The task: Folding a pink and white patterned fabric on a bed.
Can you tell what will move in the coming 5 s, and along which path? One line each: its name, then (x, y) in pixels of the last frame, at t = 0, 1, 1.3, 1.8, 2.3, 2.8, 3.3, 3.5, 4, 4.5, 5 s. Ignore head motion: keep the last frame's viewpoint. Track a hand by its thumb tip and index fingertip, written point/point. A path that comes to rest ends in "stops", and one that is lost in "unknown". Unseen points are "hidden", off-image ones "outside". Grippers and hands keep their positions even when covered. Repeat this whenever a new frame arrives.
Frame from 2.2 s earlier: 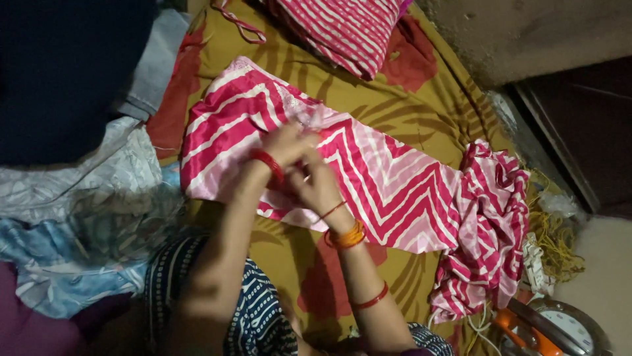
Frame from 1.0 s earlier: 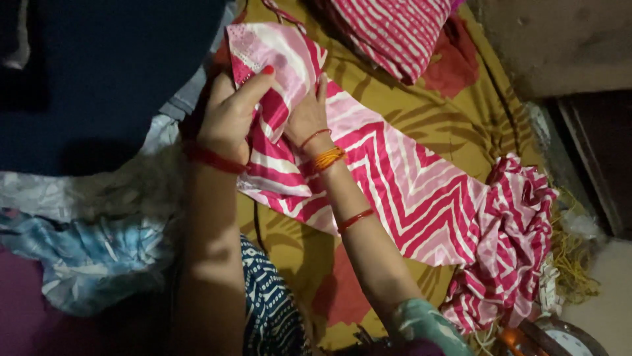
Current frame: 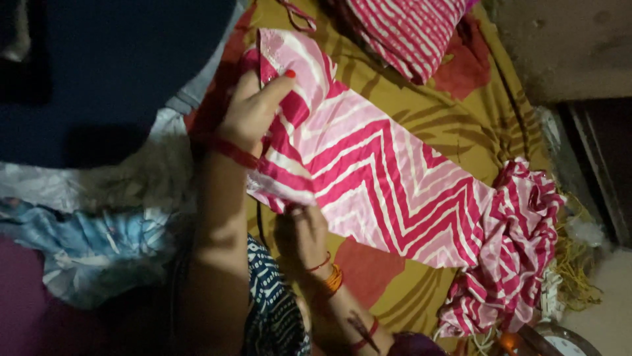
pink and white chevron fabric: (410, 193) (410, 199) (411, 196) (415, 191) (399, 172) (397, 169) (403, 179) (406, 180) (419, 187) (462, 218) (470, 226)
left hand: (286, 80)/(287, 73) (324, 152)/(313, 135) (365, 213)/(351, 213) (319, 128)/(309, 117) (230, 90)/(216, 64) (228, 108)/(219, 82) (221, 89)/(222, 72) (225, 102)/(219, 74) (272, 110)/(285, 42) (393, 182)/(411, 124) (368, 190)/(398, 169)
right hand: (284, 215)/(281, 205) (369, 173)/(371, 157) (363, 136)/(364, 126) (374, 115)/(384, 109) (268, 28)/(274, 21) (270, 12)/(276, 6) (306, 120)/(327, 90) (333, 126)/(355, 99) (341, 144)/(368, 121) (397, 177)/(393, 169) (424, 229)/(439, 217)

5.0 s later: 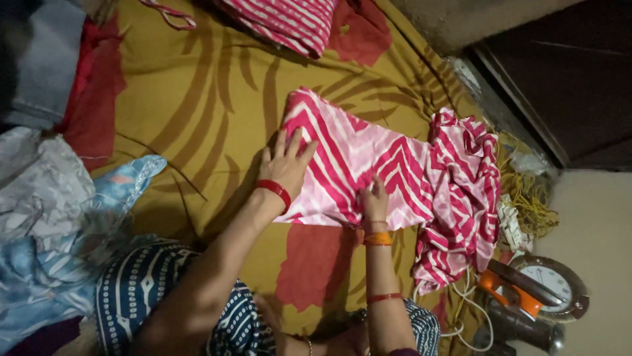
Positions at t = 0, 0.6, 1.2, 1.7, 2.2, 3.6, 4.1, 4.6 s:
pink and white chevron fabric: (400, 173) (407, 178) (410, 187) (419, 189) (424, 196) (343, 181) (366, 193) (356, 190)
left hand: (293, 167)/(316, 138) (307, 193)/(318, 161) (317, 204)/(327, 170) (322, 203)/(327, 174) (321, 190)/(338, 157) (331, 203)/(332, 171) stops
right hand: (364, 189)/(376, 173) (386, 193)/(391, 190) (395, 208)/(407, 199) (365, 203)/(382, 186) (310, 236)/(323, 214) (378, 232)/(379, 226) (414, 201)/(415, 196) (353, 226)/(370, 204)

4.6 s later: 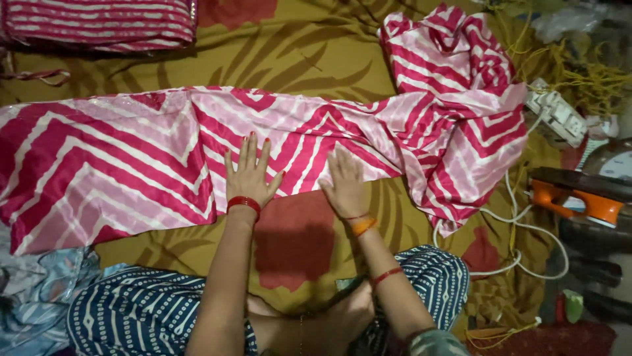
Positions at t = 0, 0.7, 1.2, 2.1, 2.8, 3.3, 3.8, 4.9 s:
pink and white chevron fabric: (301, 146) (296, 156) (292, 159) (300, 167) (318, 159) (325, 141) (331, 145) (370, 138)
left hand: (282, 171)/(266, 139) (290, 190)/(272, 152) (258, 204)/(256, 164) (293, 153)/(296, 128) (297, 134)/(298, 114) (312, 146)/(316, 143) (301, 147)/(305, 145) (311, 145)/(317, 146)
right hand: (316, 184)/(326, 153) (306, 249)/(315, 194) (323, 219)/(319, 186) (339, 154)/(331, 146) (349, 138)/(350, 132) (340, 172)/(341, 165) (384, 182)/(385, 176) (565, 143)/(563, 140)

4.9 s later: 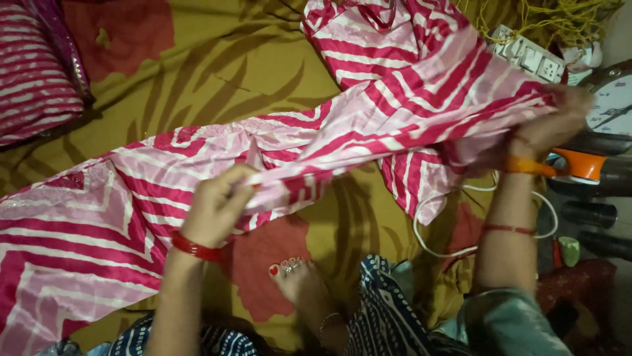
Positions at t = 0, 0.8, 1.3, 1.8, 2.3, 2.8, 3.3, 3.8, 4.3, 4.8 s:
pink and white chevron fabric: (326, 148) (323, 157) (304, 155) (286, 163) (289, 161) (286, 150) (287, 140) (279, 145) (278, 142) (278, 138)
left hand: (256, 189)/(264, 188) (327, 218)/(326, 220) (266, 158)/(274, 150) (203, 144)/(196, 113) (212, 148)/(199, 138) (206, 160)/(219, 150) (221, 196)/(221, 157) (198, 158)/(197, 159) (173, 131)/(172, 126) (212, 155)/(210, 141)

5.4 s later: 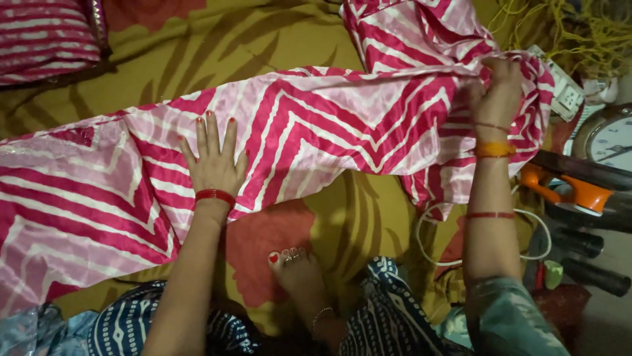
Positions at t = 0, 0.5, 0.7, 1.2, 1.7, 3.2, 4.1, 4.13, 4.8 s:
pink and white chevron fabric: (311, 133) (309, 126) (313, 130) (305, 135) (302, 138) (298, 134) (262, 139) (263, 138) (270, 135)
left hand: (245, 151)/(232, 120) (315, 196)/(311, 159) (305, 193)/(313, 162) (293, 183)/(284, 150) (202, 158)/(180, 130) (207, 128)/(177, 98) (206, 173)/(194, 152) (190, 176)/(181, 157) outside
right hand: (478, 85)/(485, 72) (434, 128)/(439, 131) (486, 109)/(488, 109) (367, 137)/(370, 127) (342, 119)/(350, 87) (311, 94)/(325, 56) (315, 129)/(330, 93) (320, 126)/(335, 91) (226, 209)/(209, 183)

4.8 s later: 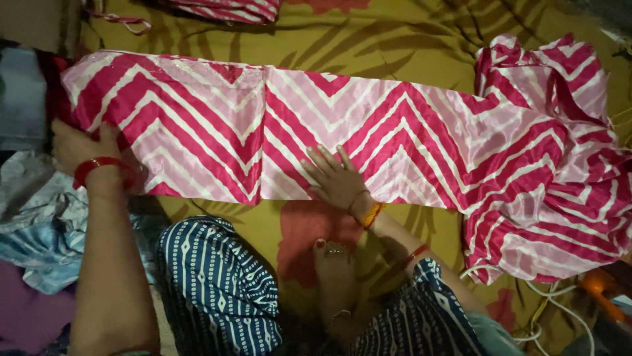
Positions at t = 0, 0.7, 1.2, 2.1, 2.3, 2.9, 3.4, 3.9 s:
pink and white chevron fabric: (370, 138) (434, 150) (459, 154) (466, 156) (466, 157) (467, 150) (467, 149) (459, 144)
left hand: (110, 130)/(57, 123) (316, 142)/(303, 101) (324, 154)/(317, 124) (291, 127)/(257, 95) (290, 106)/(261, 83) (278, 111)/(261, 103) (270, 123)/(261, 110) (281, 202)/(270, 171)
right hand: (308, 189)/(303, 160) (375, 153)/(363, 140) (407, 148)/(409, 150) (424, 129)/(431, 128) (418, 120)/(427, 117) (413, 120)/(422, 108) (407, 124)/(417, 108) (407, 123)/(415, 109)

